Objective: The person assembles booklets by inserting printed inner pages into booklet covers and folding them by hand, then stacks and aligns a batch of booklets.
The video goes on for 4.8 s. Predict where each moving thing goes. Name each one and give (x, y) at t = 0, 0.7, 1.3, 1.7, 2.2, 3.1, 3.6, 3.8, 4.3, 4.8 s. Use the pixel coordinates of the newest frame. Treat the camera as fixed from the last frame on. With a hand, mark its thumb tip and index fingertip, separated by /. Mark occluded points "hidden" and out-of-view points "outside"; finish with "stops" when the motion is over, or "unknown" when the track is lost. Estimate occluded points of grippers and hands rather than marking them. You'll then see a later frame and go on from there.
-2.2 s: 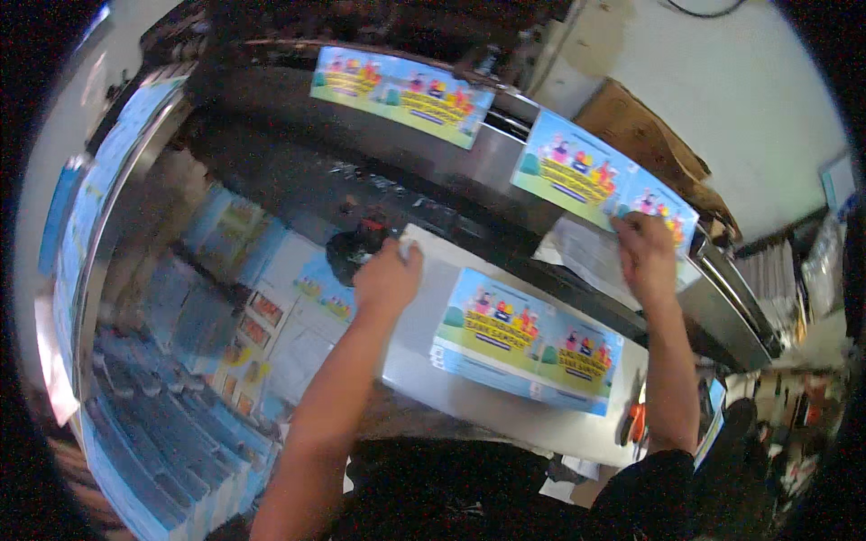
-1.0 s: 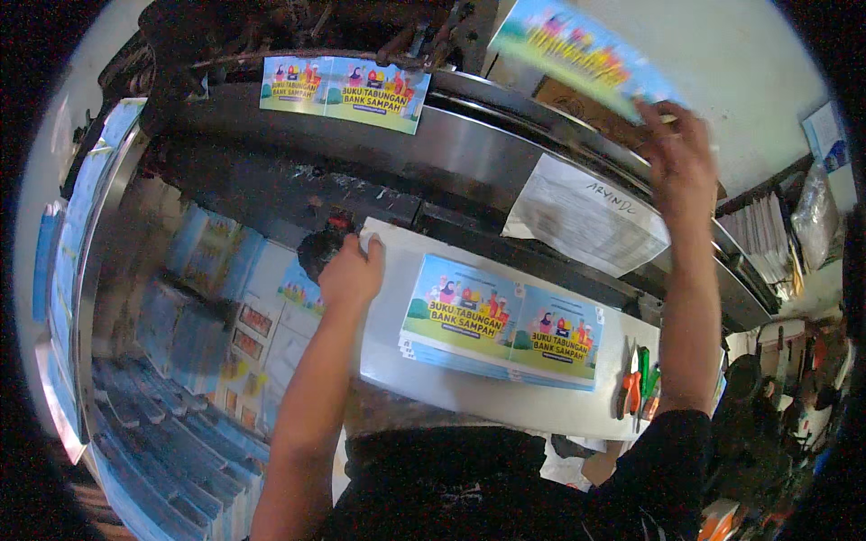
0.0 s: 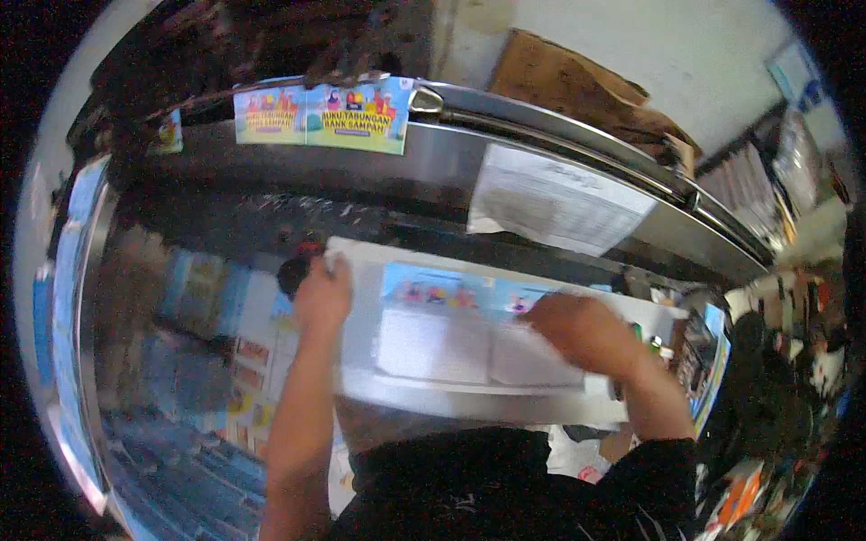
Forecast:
stack of blue booklets: (480, 331) (480, 331) (480, 331) (480, 331) (480, 331) (494, 387) (541, 408) (542, 401) (516, 384) (525, 371)
blue illustrated booklet: (476, 304) (315, 117) stops
blue illustrated booklet: hidden (506, 317) (497, 338) (561, 116) (550, 149) (558, 149) stops
left hand: (337, 257)/(318, 265) (376, 260)/(359, 270) (377, 256)/(359, 264) (375, 257)/(359, 269) (381, 258)/(360, 259) (496, 409)/(506, 404) (470, 402)/(472, 356) (488, 401)/(498, 343) (411, 392)/(363, 352) (413, 357)/(405, 319)
right hand: (542, 325)/(534, 313) (570, 249)/(561, 222) (535, 394)/(529, 363) (678, 147)/(664, 121) (583, 223)/(572, 196) (526, 365)/(549, 348) (582, 363)/(648, 304) (578, 390)/(609, 323) (573, 374)/(592, 336) (591, 387)/(619, 332)

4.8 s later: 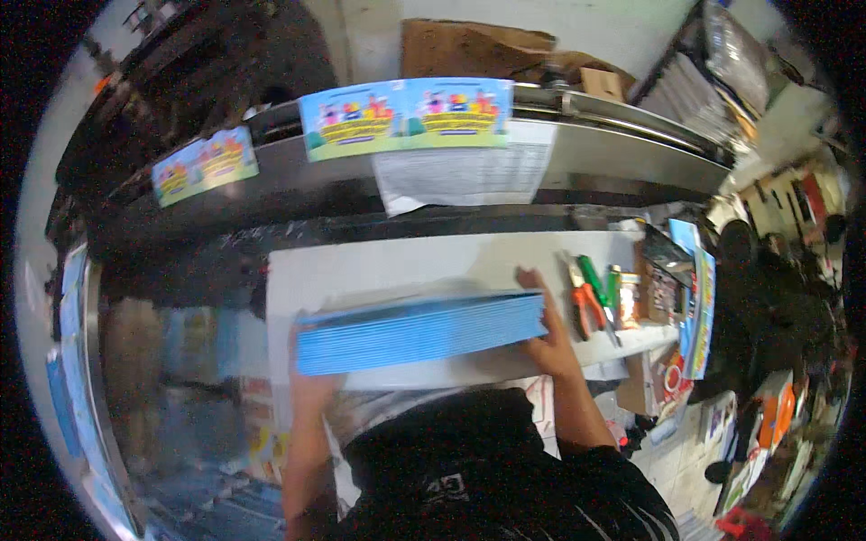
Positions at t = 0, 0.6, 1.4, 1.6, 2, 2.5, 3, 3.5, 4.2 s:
stack of blue booklets: (419, 333) (414, 293) (408, 283) stops
blue illustrated booklet: hidden hidden hidden (415, 289) (415, 291) (405, 284) (388, 269) (376, 91) (314, 127)
left hand: (341, 347)/(319, 314) (348, 328)/(304, 296) (337, 277)/(309, 271) (287, 256)/(267, 259) (376, 411)/(368, 362) (424, 504)/(464, 422) (284, 262)/(288, 284) stops
right hand: (519, 335)/(533, 269) (511, 303)/(519, 270) (439, 318)/(430, 275) (439, 338)/(429, 293) (451, 345)/(436, 295) (443, 332)/(432, 286) (470, 235)/(457, 221) (457, 99)/(426, 86) (445, 322)/(425, 280)

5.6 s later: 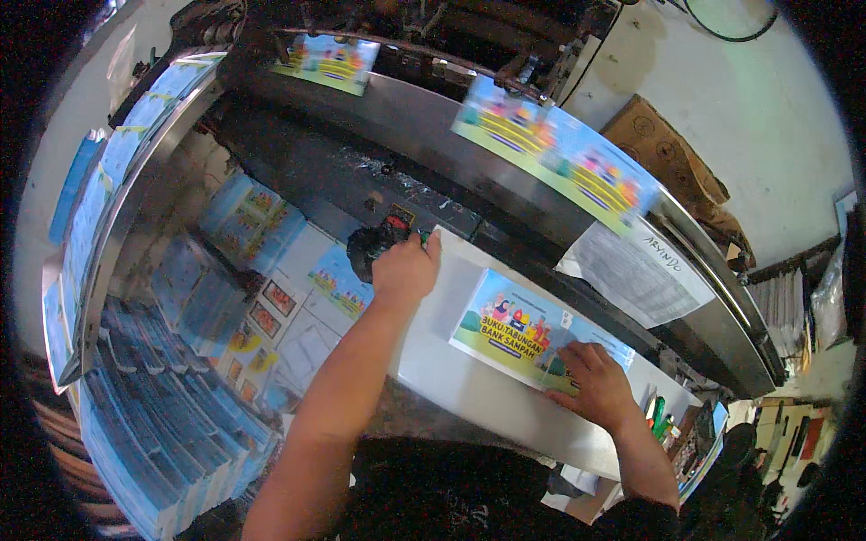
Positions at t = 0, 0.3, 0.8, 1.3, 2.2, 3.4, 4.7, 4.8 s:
blue illustrated booklet: (539, 335) (559, 314) (630, 203) (614, 193) (614, 193) hidden hidden hidden
blue illustrated booklet: hidden hidden (543, 336) (536, 333) (631, 206) (437, 100) hidden hidden
blue illustrated booklet: hidden hidden hidden hidden (542, 338) (666, 140) (438, 97) (438, 97)
blue illustrated booklet: hidden hidden hidden hidden hidden (540, 336) (707, 111) (662, 144)
right hand: (555, 394)/(563, 353) (650, 328)/(643, 309) (648, 271)/(642, 255) (556, 391)/(562, 350) (638, 270)/(633, 250) (709, 226)/(700, 190) (743, 214)/(740, 179) (699, 229)/(693, 200)

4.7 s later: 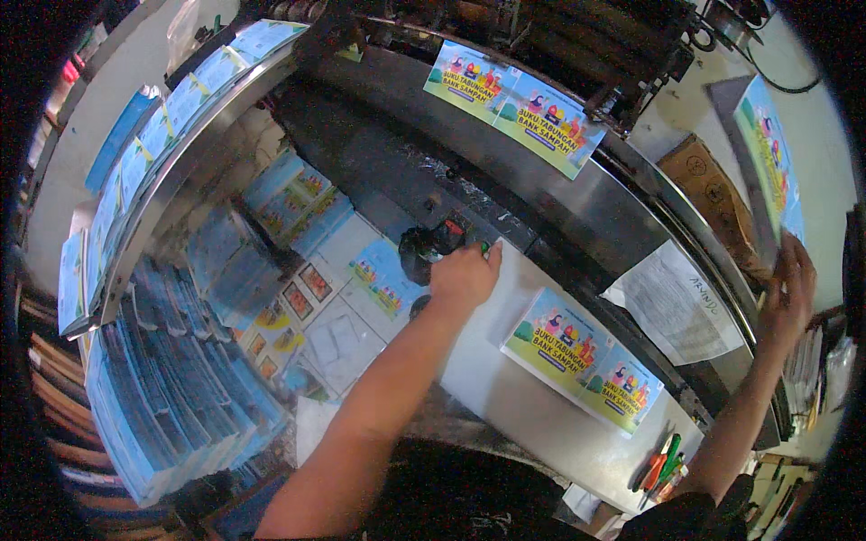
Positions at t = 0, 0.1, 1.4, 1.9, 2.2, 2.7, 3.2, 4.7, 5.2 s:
blue illustrated booklet: (765, 162) (720, 187) (516, 107) (516, 107) (516, 107) hidden hidden hidden hidden
blue illustrated booklet: (582, 360) (582, 360) (755, 176) (684, 243) (684, 243) (684, 243) (684, 243) hidden hidden
blue illustrated booklet: hidden hidden (582, 355) (582, 355) (579, 351) (681, 265) (685, 237) stops
right hand: (783, 264)/(785, 231) (741, 274)/(741, 245) (782, 265)/(786, 237) (623, 369)/(630, 339) (586, 409)/(602, 362) (747, 299)/(748, 284) (671, 319)/(670, 299) (645, 348)/(647, 328) (594, 406)/(606, 365)

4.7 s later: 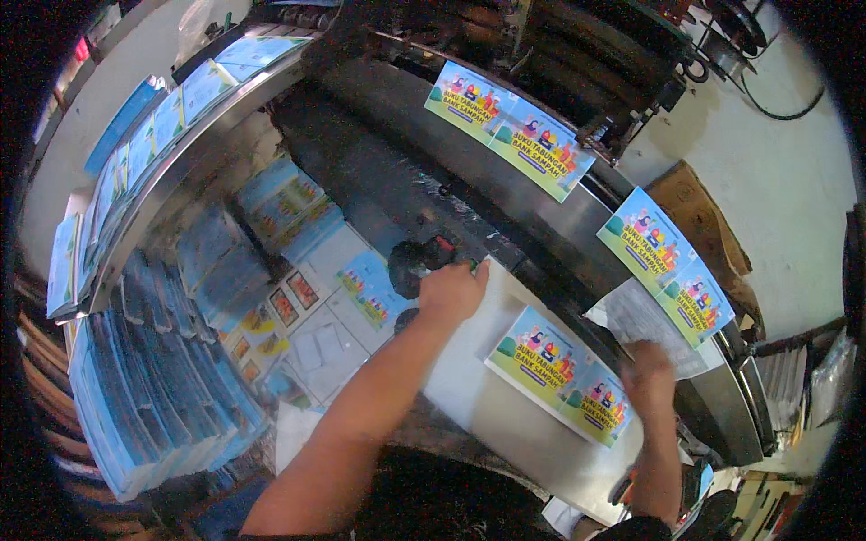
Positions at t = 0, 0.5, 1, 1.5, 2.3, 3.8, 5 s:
blue illustrated booklet: (562, 373) (558, 368) (749, 189) (664, 266) (664, 266) hidden hidden
blue illustrated booklet: hidden hidden (557, 375) (557, 375) (699, 256) (508, 131) hidden
blue illustrated booklet: hidden hidden hidden hidden (561, 374) (738, 208) (513, 133)
blue illustrated booklet: hidden hidden hidden hidden hidden (561, 374) (606, 342)
right hand: (626, 369)/(628, 349) (574, 424)/(586, 384) (754, 287)/(760, 256) (598, 394)/(605, 365) (753, 310)/(758, 286) (762, 300)/(765, 269) (671, 353)/(672, 343)

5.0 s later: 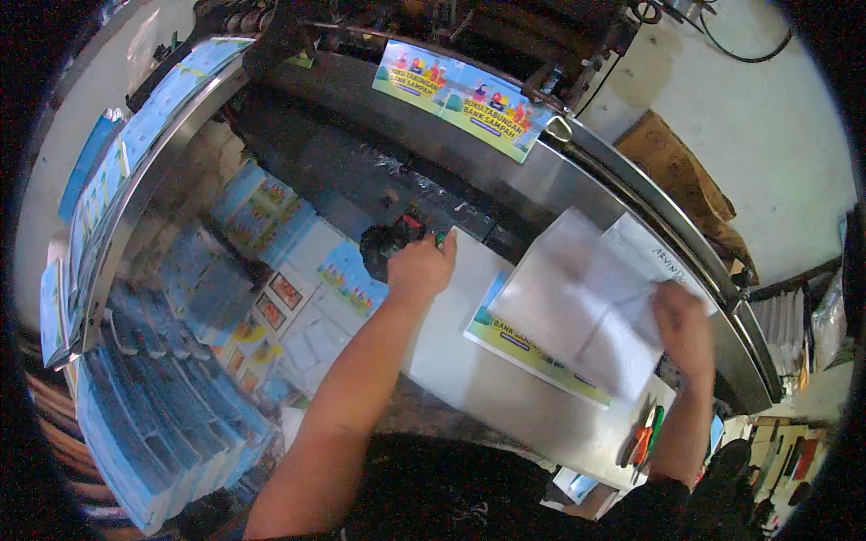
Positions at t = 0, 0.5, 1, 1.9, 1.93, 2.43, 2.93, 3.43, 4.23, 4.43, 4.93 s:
blue illustrated booklet: (589, 300) (647, 285) (575, 347) (684, 255) (465, 107) stops
blue illustrated booklet: hidden (543, 335) (543, 335) (543, 335) (543, 335) (540, 333) (541, 331) (549, 320) (654, 226) stops
left hand: (449, 236)/(428, 250) (449, 236)/(427, 240) (520, 373)/(526, 347) (459, 251)/(428, 228) (459, 252)/(428, 230) (463, 252)/(432, 241) stops
right hand: (658, 304)/(656, 293) (697, 303)/(696, 283) (605, 303)/(604, 285) (657, 284)/(651, 268) (644, 296)/(641, 278) (558, 391)/(569, 344) (560, 390)/(571, 343) (571, 371)/(576, 341) (609, 332)/(613, 309) (548, 392)/(560, 356) (561, 377)/(567, 354)

